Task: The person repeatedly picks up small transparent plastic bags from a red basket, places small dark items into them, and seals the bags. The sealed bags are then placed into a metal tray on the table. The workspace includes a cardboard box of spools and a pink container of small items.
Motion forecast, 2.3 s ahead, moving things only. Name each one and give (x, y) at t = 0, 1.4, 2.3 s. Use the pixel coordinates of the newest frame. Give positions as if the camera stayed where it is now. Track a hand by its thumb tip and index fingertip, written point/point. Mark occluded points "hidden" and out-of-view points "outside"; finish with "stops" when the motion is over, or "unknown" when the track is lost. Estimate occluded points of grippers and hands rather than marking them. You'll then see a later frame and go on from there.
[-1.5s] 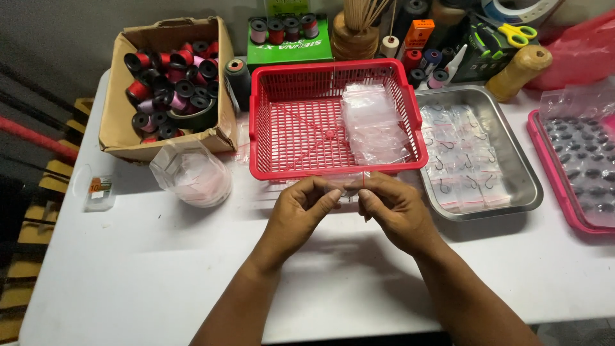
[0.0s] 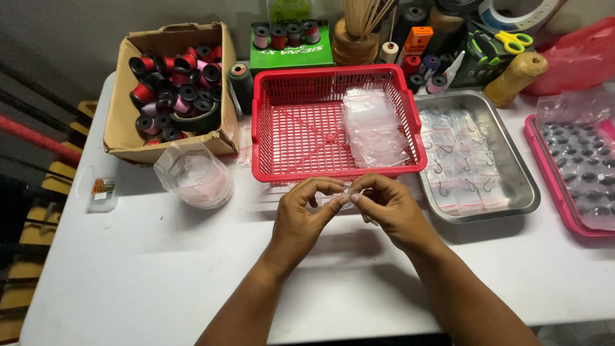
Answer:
left hand: (347, 198)/(343, 191) (349, 199)/(348, 196) (332, 187)/(332, 187)
right hand: (351, 196)/(349, 191) (351, 202)/(352, 197) (371, 191)/(357, 188)

